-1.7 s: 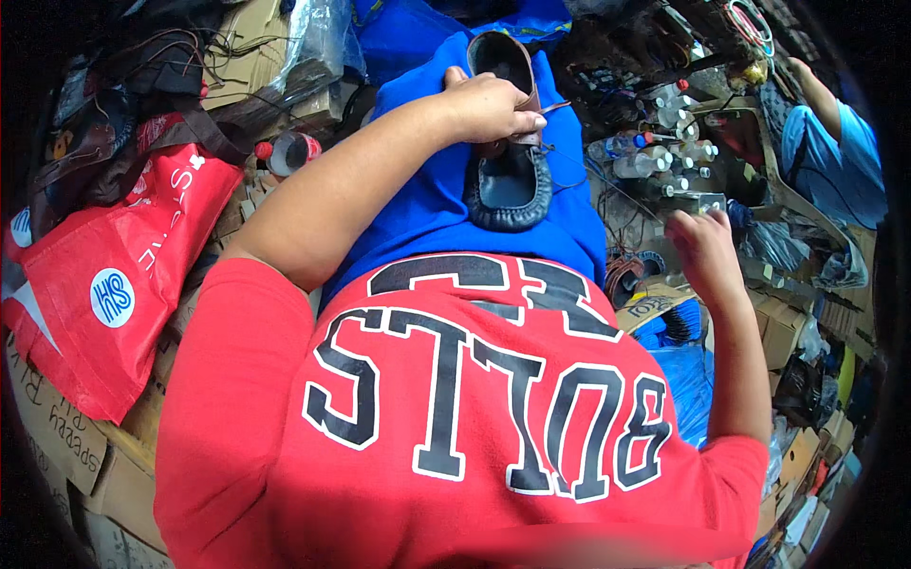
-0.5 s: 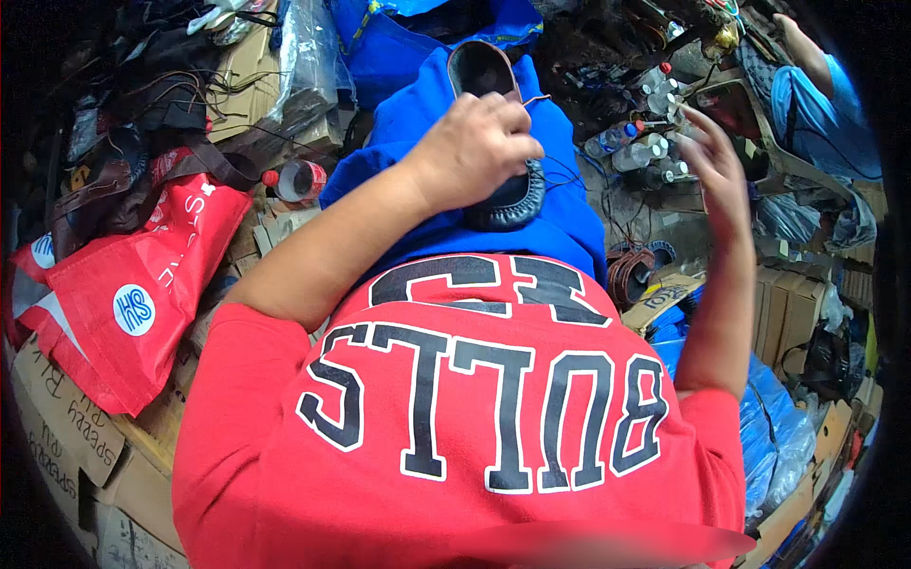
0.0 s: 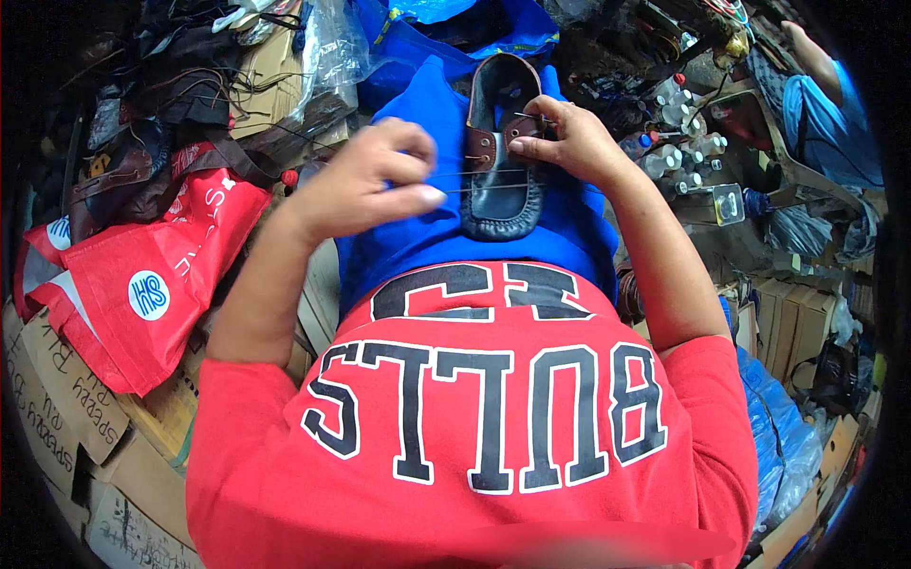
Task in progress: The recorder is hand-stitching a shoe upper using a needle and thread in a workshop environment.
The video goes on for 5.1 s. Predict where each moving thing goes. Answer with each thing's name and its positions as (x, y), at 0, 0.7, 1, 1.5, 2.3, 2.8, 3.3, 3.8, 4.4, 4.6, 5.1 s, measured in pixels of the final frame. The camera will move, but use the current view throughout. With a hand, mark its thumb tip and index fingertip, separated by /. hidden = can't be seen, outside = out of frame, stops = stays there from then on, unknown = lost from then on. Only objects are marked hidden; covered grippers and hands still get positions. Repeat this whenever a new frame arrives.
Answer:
black and brown leather shoe: (503, 149) (512, 164) (516, 166) (514, 167) (513, 171) (513, 174) (512, 162) (513, 157) (521, 149) (519, 146) (503, 136)
needle with dark thread: (453, 182) (554, 154) (553, 161) (554, 162) (546, 161) (550, 159) (555, 156) (544, 156) (565, 143) (564, 145) (475, 123)
left hand: (427, 202)/(405, 195) (519, 149)/(525, 113) (531, 158)/(530, 126) (539, 161)/(541, 148) (527, 167)/(543, 164) (515, 168)/(533, 164) (521, 154)/(535, 143) (516, 152)/(515, 124) (509, 157)/(509, 143) (502, 159)/(499, 147) (429, 49)/(434, 91)
right hand: (518, 149)/(529, 118) (577, 159)/(571, 152) (576, 165)/(568, 158) (575, 166)/(566, 158) (570, 179)/(558, 166) (566, 172)/(554, 171) (576, 156)/(571, 156) (556, 166)/(561, 153) (633, 179)/(627, 177) (603, 190)/(615, 203) (603, 199)/(618, 212)

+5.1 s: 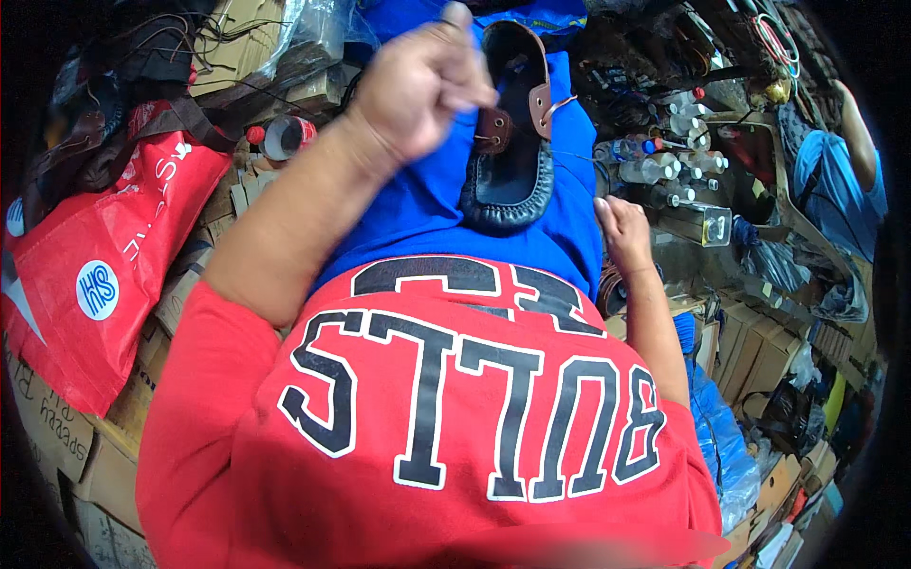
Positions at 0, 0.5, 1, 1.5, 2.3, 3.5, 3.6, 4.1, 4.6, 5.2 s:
black and brown leather shoe: (510, 139) (510, 139) (511, 121) outside (432, 20) (409, 33) (423, 36) (404, 17) (406, 23) (402, 25)
needle with dark thread: (481, 114) (422, 110) (498, 114) (498, 114) (498, 114) (498, 114) (498, 114) (498, 114) (498, 114) hidden
dark-handled awl: hidden hidden hidden hidden hidden (456, 46) (469, 57) (567, 99) (465, 65) (453, 71)
left hand: (440, 10)/(436, 64) (411, 34)/(412, 70) (501, 226)/(497, 178) (391, 46)/(427, 36) (402, 121)/(415, 73) (401, 90)/(401, 75) (406, 90)/(409, 77) (401, 89)/(402, 56) (383, 95)/(397, 59) (380, 92)/(394, 57)
right hand: (597, 202)/(609, 217) (597, 210)/(600, 219) (662, 161)/(653, 152) (754, 8)/(756, 8) unknown

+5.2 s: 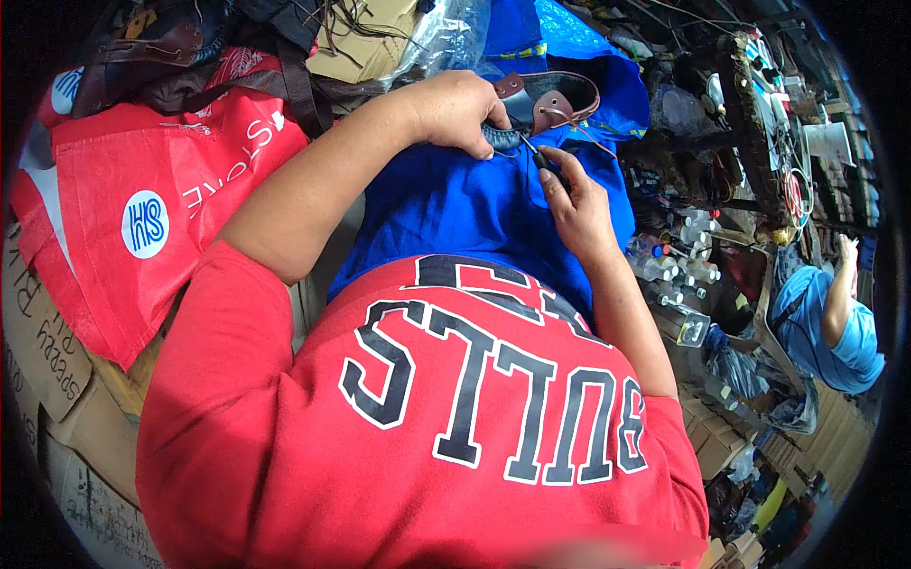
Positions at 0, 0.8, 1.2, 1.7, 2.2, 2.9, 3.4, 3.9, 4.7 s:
black and brown leather shoe: (527, 110) (529, 109) (536, 101) (503, 112) (484, 117) (482, 128) (485, 129) (496, 104) (488, 138)
dark-handled awl: (542, 159) (542, 157) (543, 152) (542, 154) (524, 161) (536, 166) (532, 159) (534, 170) (537, 188)
left hand: (480, 153)/(498, 125) (484, 152)/(502, 126) (512, 128)/(508, 113) (531, 133)/(530, 115) (502, 144)/(503, 136) (515, 140)/(512, 135) (516, 143)/(514, 136) (522, 142)/(517, 129) (515, 163)/(518, 156)
right hand: (544, 176)/(544, 156) (538, 168)/(539, 146) (543, 164)/(541, 147) (542, 161)/(539, 150) (528, 168)/(524, 160) (540, 171)/(544, 162) (532, 161)/(535, 160) (533, 166)/(538, 172) (544, 194)/(535, 190)

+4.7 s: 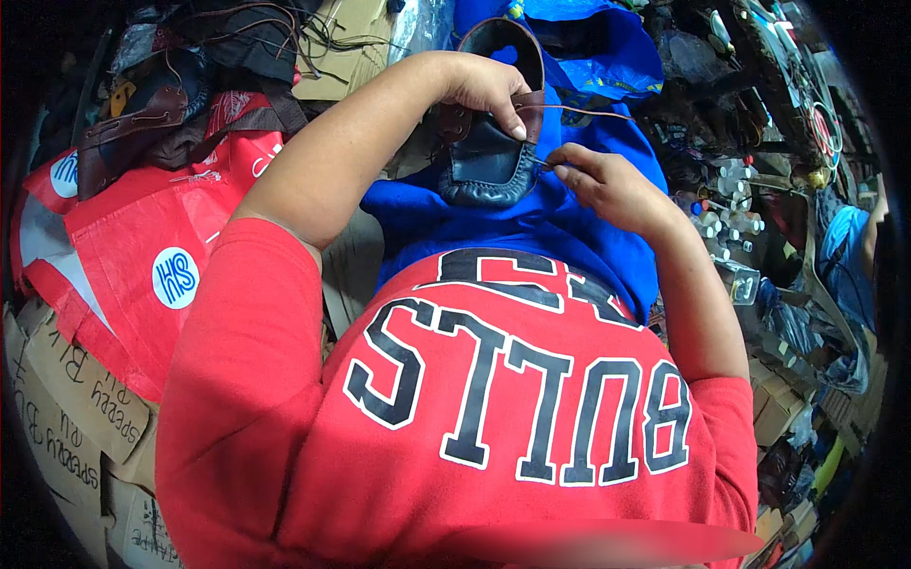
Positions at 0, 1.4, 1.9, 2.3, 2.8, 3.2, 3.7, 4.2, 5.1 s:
black and brown leather shoe: (491, 125) (516, 90) (493, 107) (493, 132) (495, 133) (524, 96) (592, 155) (601, 189) (601, 211)
needle with dark thread: hidden hidden hidden hidden hidden hidden (684, 217) (690, 242) (556, 176)
dark-handled awl: (552, 166) hidden (531, 168) (563, 212) (793, 62) (777, 53) hidden hidden hidden
left hand: (523, 145)/(527, 137) (525, 157)/(519, 155) (511, 135)/(514, 130) (511, 148)/(519, 143) (547, 141)/(504, 123) (548, 82)/(528, 87) (624, 119)/(612, 116) (642, 159)/(623, 136) (548, 192)/(521, 189)
right hand: (560, 172)/(551, 168) (517, 175)/(515, 184) (524, 180)/(534, 163) (579, 218)/(565, 213) (787, 66)/(794, 54) (761, 50)/(763, 38) (694, 211)/(698, 228) (699, 233)/(685, 219) (635, 233)/(642, 240)

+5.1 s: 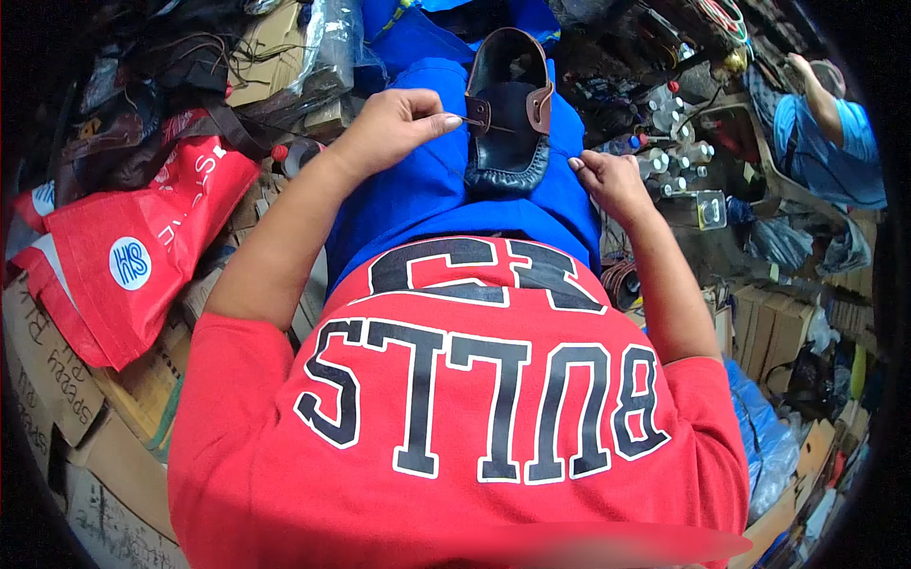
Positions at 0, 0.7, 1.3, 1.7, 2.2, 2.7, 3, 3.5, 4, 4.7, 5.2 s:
black and brown leather shoe: (508, 118) (508, 118) (502, 131) (517, 144) (512, 148) (508, 147) (507, 147) (506, 145) (509, 147) (523, 148) (524, 150)
needle with dark thread: (470, 122) (364, 91) (661, 178) (718, 225) (777, 271) (552, 146) (547, 147) (547, 149) (560, 154) (571, 158) (574, 159)
left hand: (456, 126)/(432, 132) (386, 75)/(361, 73) (518, 101)/(483, 89) (536, 134)/(539, 110) (528, 143)/(533, 132) (524, 144)/(531, 135) (524, 145)/(528, 135) (523, 150)/(527, 139) (542, 154)/(543, 133) (552, 147)/(558, 140) (551, 147)/(560, 141)
right hand: (571, 164)/(583, 173) (567, 161)/(576, 162) (665, 184)/(664, 183) (723, 220)/(721, 219) (804, 266)/(803, 258) (582, 164)/(568, 146) (577, 161)/(563, 146) (577, 158)/(563, 146) (577, 164)/(568, 156) (585, 171)/(578, 159) (583, 169)/(579, 156)

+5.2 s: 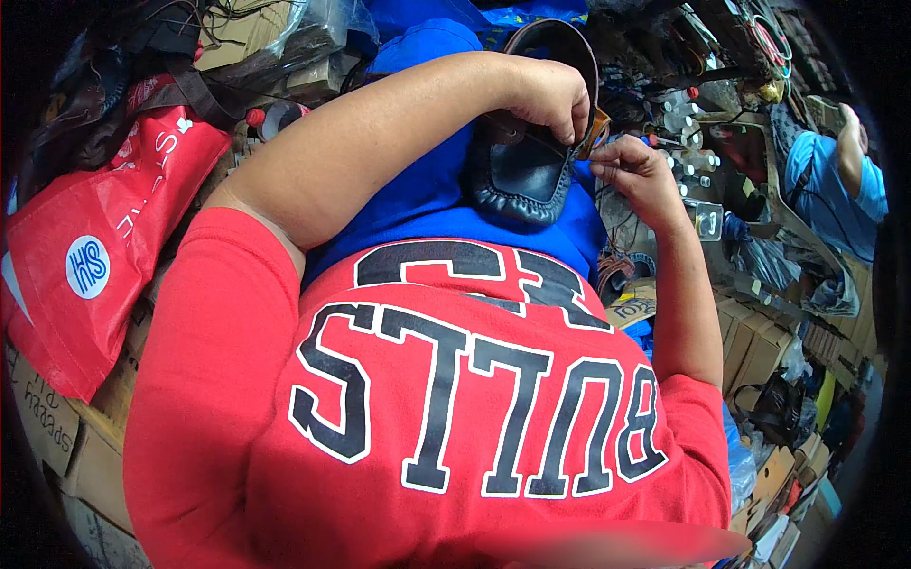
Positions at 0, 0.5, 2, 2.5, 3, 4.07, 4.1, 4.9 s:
black and brown leather shoe: (532, 142) (523, 137) (499, 101) (506, 113) (503, 121) (508, 97) (509, 95) (503, 89)
dark-handled awl: hidden hidden outside (702, 59) (573, 165) (544, 161) (543, 158) (533, 157)
left hand: (562, 143)/(572, 137) (561, 139)/(565, 140) (519, 146)/(521, 140) (520, 141)/(529, 136) (523, 148)/(530, 138) (523, 148)/(520, 143) (523, 146)/(520, 141) (517, 138)/(511, 132)
right hand: (593, 172)/(590, 157) (610, 174)/(605, 163) outside (704, 69)/(695, 42) (572, 179)/(563, 152) (549, 166)/(542, 152) (549, 163)/(539, 154) (536, 161)/(532, 148)

